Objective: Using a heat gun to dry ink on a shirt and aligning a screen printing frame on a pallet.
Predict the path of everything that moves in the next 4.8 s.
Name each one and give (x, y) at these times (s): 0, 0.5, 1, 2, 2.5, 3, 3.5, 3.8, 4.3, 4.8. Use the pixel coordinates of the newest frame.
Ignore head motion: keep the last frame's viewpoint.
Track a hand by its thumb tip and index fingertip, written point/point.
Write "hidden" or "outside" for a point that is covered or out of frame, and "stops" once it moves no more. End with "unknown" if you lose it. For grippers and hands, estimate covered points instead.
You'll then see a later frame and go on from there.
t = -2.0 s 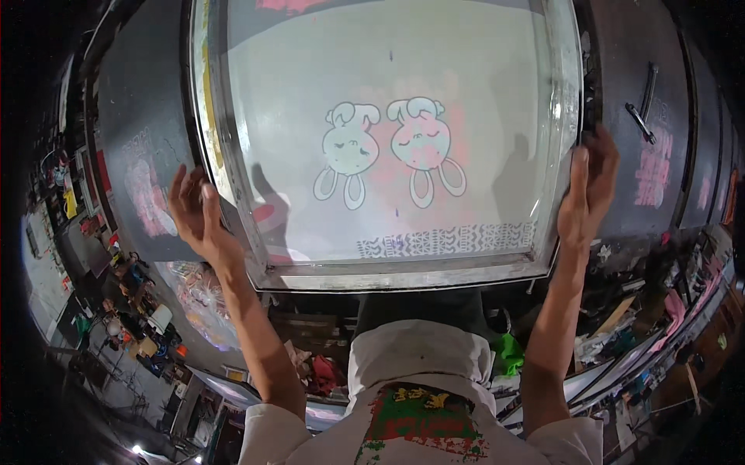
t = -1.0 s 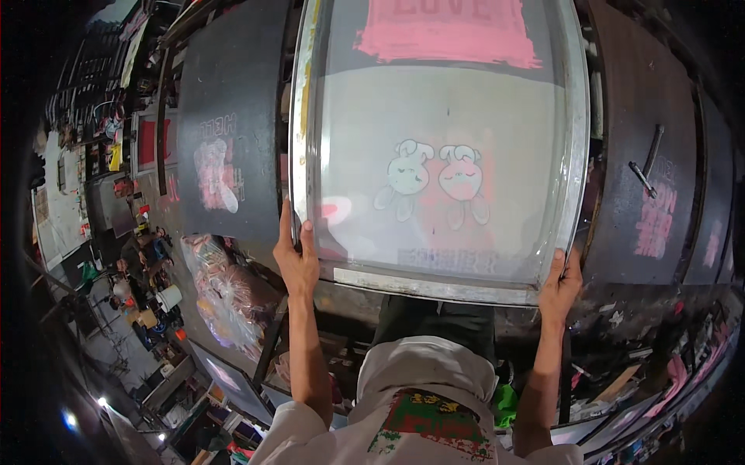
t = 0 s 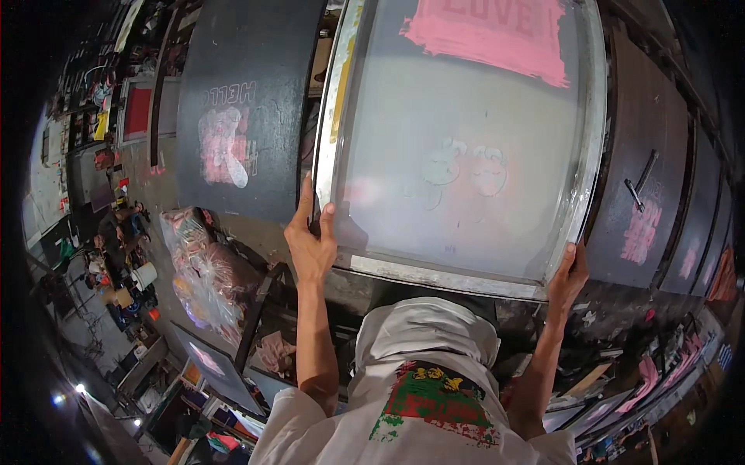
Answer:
aluminum screen printing frame with bunny design: (477, 120) (481, 119) (480, 115) (479, 114) (481, 115) (470, 116) (457, 111) (464, 113) (454, 111) (461, 116)
left hand: (332, 202)/(310, 179) (334, 201)/(314, 176) (336, 198)/(317, 173) (334, 199)/(314, 175) (338, 198)/(318, 175) (332, 196)/(310, 173) (329, 197)/(303, 176) (330, 196)/(305, 175) (328, 196)/(305, 175) (342, 122)/(330, 122)

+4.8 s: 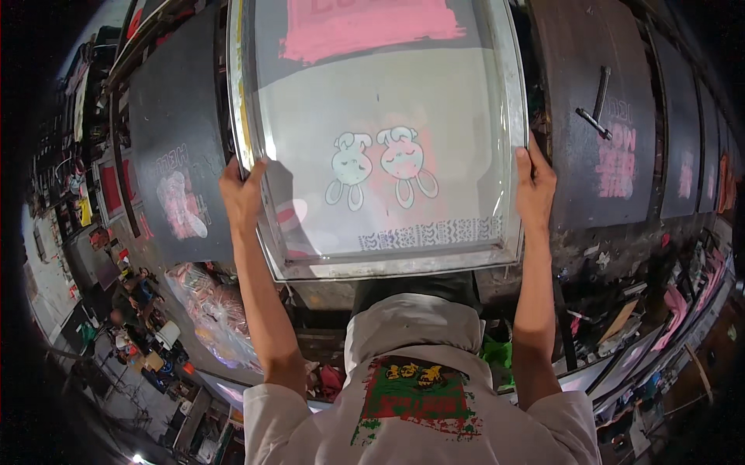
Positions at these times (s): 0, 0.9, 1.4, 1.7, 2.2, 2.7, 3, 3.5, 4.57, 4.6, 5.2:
left hand: (261, 155)/(256, 157) (259, 123)/(252, 126) (256, 123)/(253, 133) (248, 120)/(240, 138) (256, 116)/(247, 132) (260, 113)/(248, 117) (242, 106)/(239, 112) (240, 104)/(233, 112) stops
right hand: (520, 148)/(527, 130) (525, 132)/(529, 113) (528, 127)/(530, 111) (541, 126)/(544, 114) (532, 123)/(534, 110) (531, 124)/(532, 106) (523, 119)/(529, 99) (518, 113)/(528, 96) stops

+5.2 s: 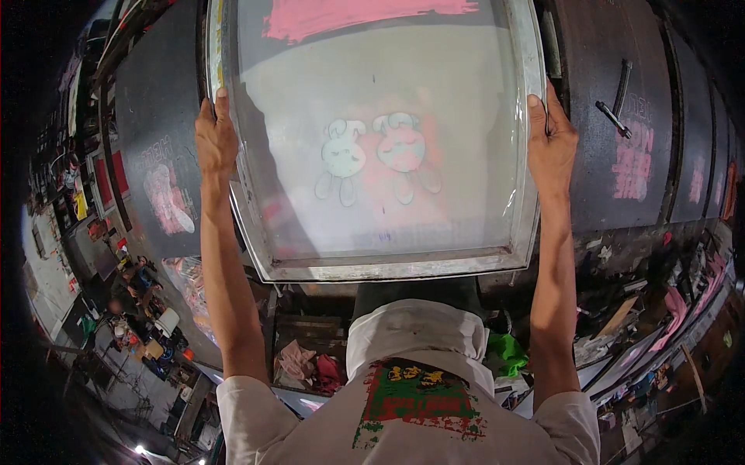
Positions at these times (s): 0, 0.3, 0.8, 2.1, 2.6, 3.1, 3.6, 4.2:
left hand: (221, 89)/(212, 99) (223, 89)/(214, 103) (223, 88)/(214, 102) (224, 88)/(224, 104) (222, 86)/(221, 102) (224, 88)/(215, 100) (226, 87)/(217, 99) (237, 84)/(232, 94)

